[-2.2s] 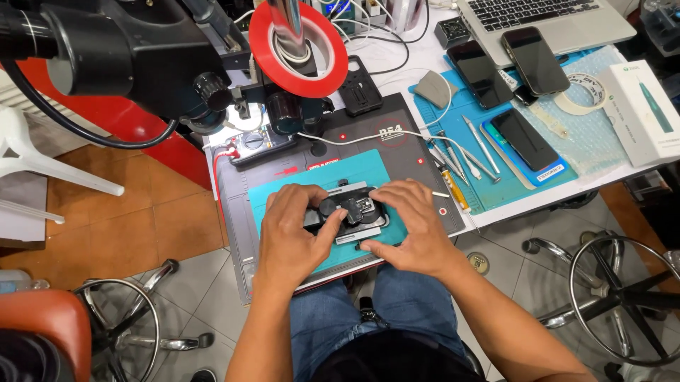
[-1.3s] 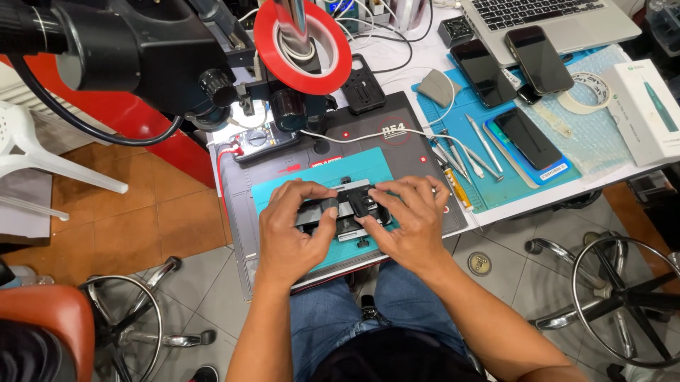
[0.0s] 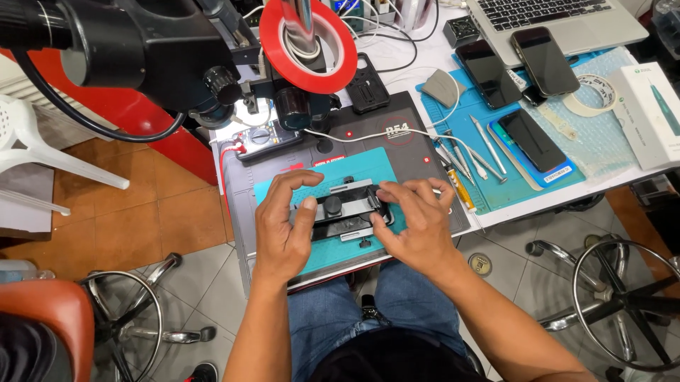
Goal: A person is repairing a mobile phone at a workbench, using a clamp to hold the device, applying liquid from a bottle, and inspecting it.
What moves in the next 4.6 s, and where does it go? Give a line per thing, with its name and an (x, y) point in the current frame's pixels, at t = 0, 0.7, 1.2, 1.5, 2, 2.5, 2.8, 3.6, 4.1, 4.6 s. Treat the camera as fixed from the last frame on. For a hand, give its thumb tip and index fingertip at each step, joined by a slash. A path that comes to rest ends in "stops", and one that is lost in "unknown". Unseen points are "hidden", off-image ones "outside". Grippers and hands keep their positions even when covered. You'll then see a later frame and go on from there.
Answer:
left hand: (307, 195)/(319, 179) (325, 196)/(330, 184) (336, 212)/(338, 189) (347, 206)/(331, 198) (341, 209)/(337, 196) (343, 210)/(337, 185) (346, 207)/(333, 197) (355, 205)/(331, 200) (346, 199)/(332, 192) (343, 195)/(330, 191)
right hand: (373, 213)/(379, 186) (377, 215)/(356, 199) (404, 213)/(432, 169) (403, 215)/(416, 180) (407, 213)/(414, 183) (405, 213)/(405, 193) (405, 213)/(403, 197) (392, 226)/(398, 191) (379, 232)/(394, 201) (383, 232)/(402, 200)

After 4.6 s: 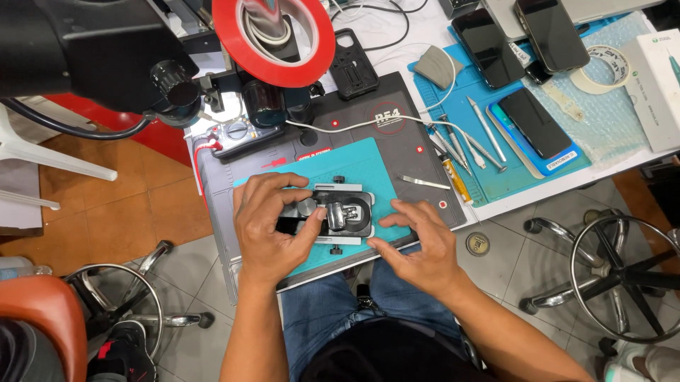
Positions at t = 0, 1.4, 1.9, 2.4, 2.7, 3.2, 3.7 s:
small translucent squeeze bottle: hidden hidden hidden (381, 27) (440, 186) (420, 229) (416, 222)
left hand: (323, 203)/(310, 198) (322, 207)/(302, 204) (323, 206)/(299, 205) (321, 209)/(302, 204) (326, 208)/(300, 202) (324, 201)/(298, 206) (324, 201)/(298, 208)
right hand: (371, 236)/(391, 201) (341, 51)/(350, 19) unknown

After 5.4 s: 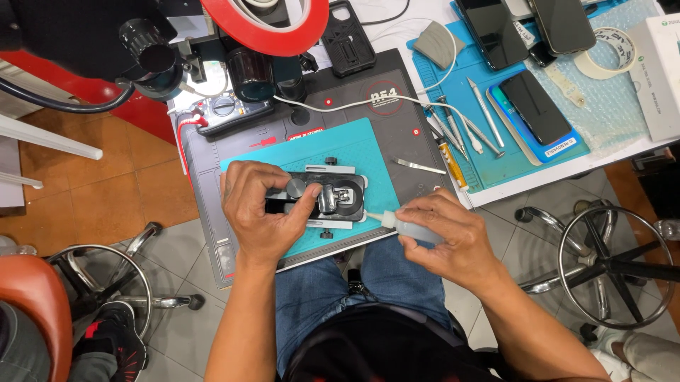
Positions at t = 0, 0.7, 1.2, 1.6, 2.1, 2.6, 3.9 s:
small translucent squeeze bottle: (412, 228) (413, 231) (407, 239) (405, 239) (398, 242) (405, 239) (415, 192)
left hand: (316, 181)/(289, 189) (317, 181)/(290, 189) (318, 180)/(290, 189) (317, 180)/(290, 188) (318, 182)/(290, 188) (318, 181)/(290, 189) (305, 207)/(280, 214)
right hand: (401, 230)/(396, 216) (400, 234)/(395, 220) (394, 241)/(390, 226) (391, 240)/(388, 228) (387, 243)/(384, 231) (394, 241)/(391, 229) (402, 197)/(393, 180)

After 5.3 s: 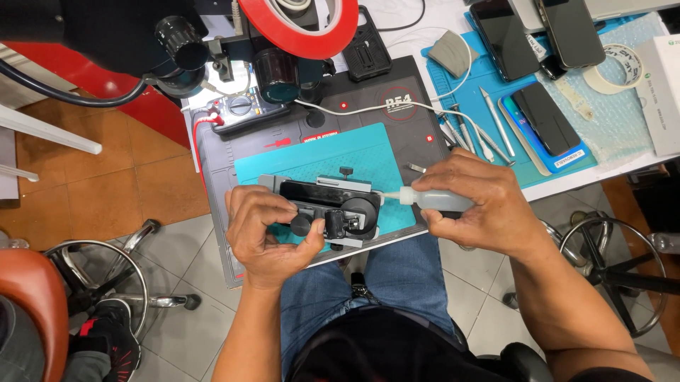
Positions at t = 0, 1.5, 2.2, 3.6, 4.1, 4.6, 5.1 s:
small translucent squeeze bottle: (436, 199) (457, 196) (474, 155) (417, 31) stops
left hand: (322, 213)/(296, 221) (332, 189)/(311, 192) (338, 194)/(314, 185) (329, 202)/(319, 183) (343, 196)/(318, 182) (336, 192)/(311, 188) (333, 193)/(308, 193)
right hand: (422, 209)/(412, 190) (442, 204)/(455, 179) (457, 163)/(495, 132) (447, 94)/(483, 50) (406, 244)/(414, 235) (372, 228)/(379, 224) (372, 224)/(381, 227)

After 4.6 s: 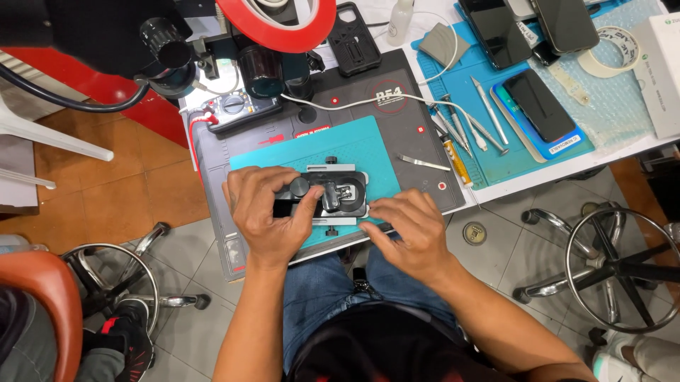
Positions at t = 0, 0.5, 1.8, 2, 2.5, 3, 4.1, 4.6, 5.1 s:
phone clamp holding a black phone: (322, 195) (322, 194) (324, 194) (317, 196) (296, 200) (297, 198) stops
left hand: (322, 182)/(298, 178) (320, 183)/(297, 184) (323, 185)/(299, 180) (303, 182)/(284, 183) (252, 177)/(252, 182) (253, 178)/(254, 179) (252, 187)/(257, 169) (248, 189)/(256, 171) (254, 185)/(259, 169)
right hand: (362, 218)/(368, 213) (362, 214)/(371, 216) (363, 213)/(371, 214) (359, 217)/(374, 217) (331, 232)/(360, 234) (332, 229)/(360, 231) (339, 224)/(366, 226) (337, 227)/(364, 228) (335, 230)/(349, 213)

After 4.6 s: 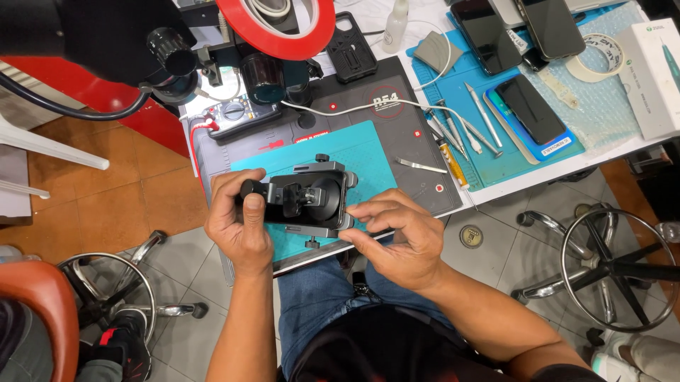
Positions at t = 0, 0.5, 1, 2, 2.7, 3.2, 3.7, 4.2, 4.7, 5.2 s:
phone clamp holding a black phone: (301, 199) (304, 199) (308, 193) (304, 192) (282, 193) stops
small translucent squeeze bottle: (395, 30) (395, 30) (395, 30) (395, 30) (400, 17) (391, 160) (374, 177) (371, 179) (376, 171) (379, 137)
left hand: (253, 192)/(259, 174) (259, 187)/(263, 173) (265, 179)/(262, 171) (270, 184)/(260, 172) (230, 189)/(236, 178) stops
right hand: (341, 228)/(367, 228) (338, 231)/(352, 214) (344, 226)/(357, 205) (413, 126)/(430, 108) (389, 32)/(402, 13) (394, 153)/(383, 138) (376, 169)/(356, 164) (377, 169)/(353, 168) (374, 164)/(357, 157) (372, 131)/(357, 124)

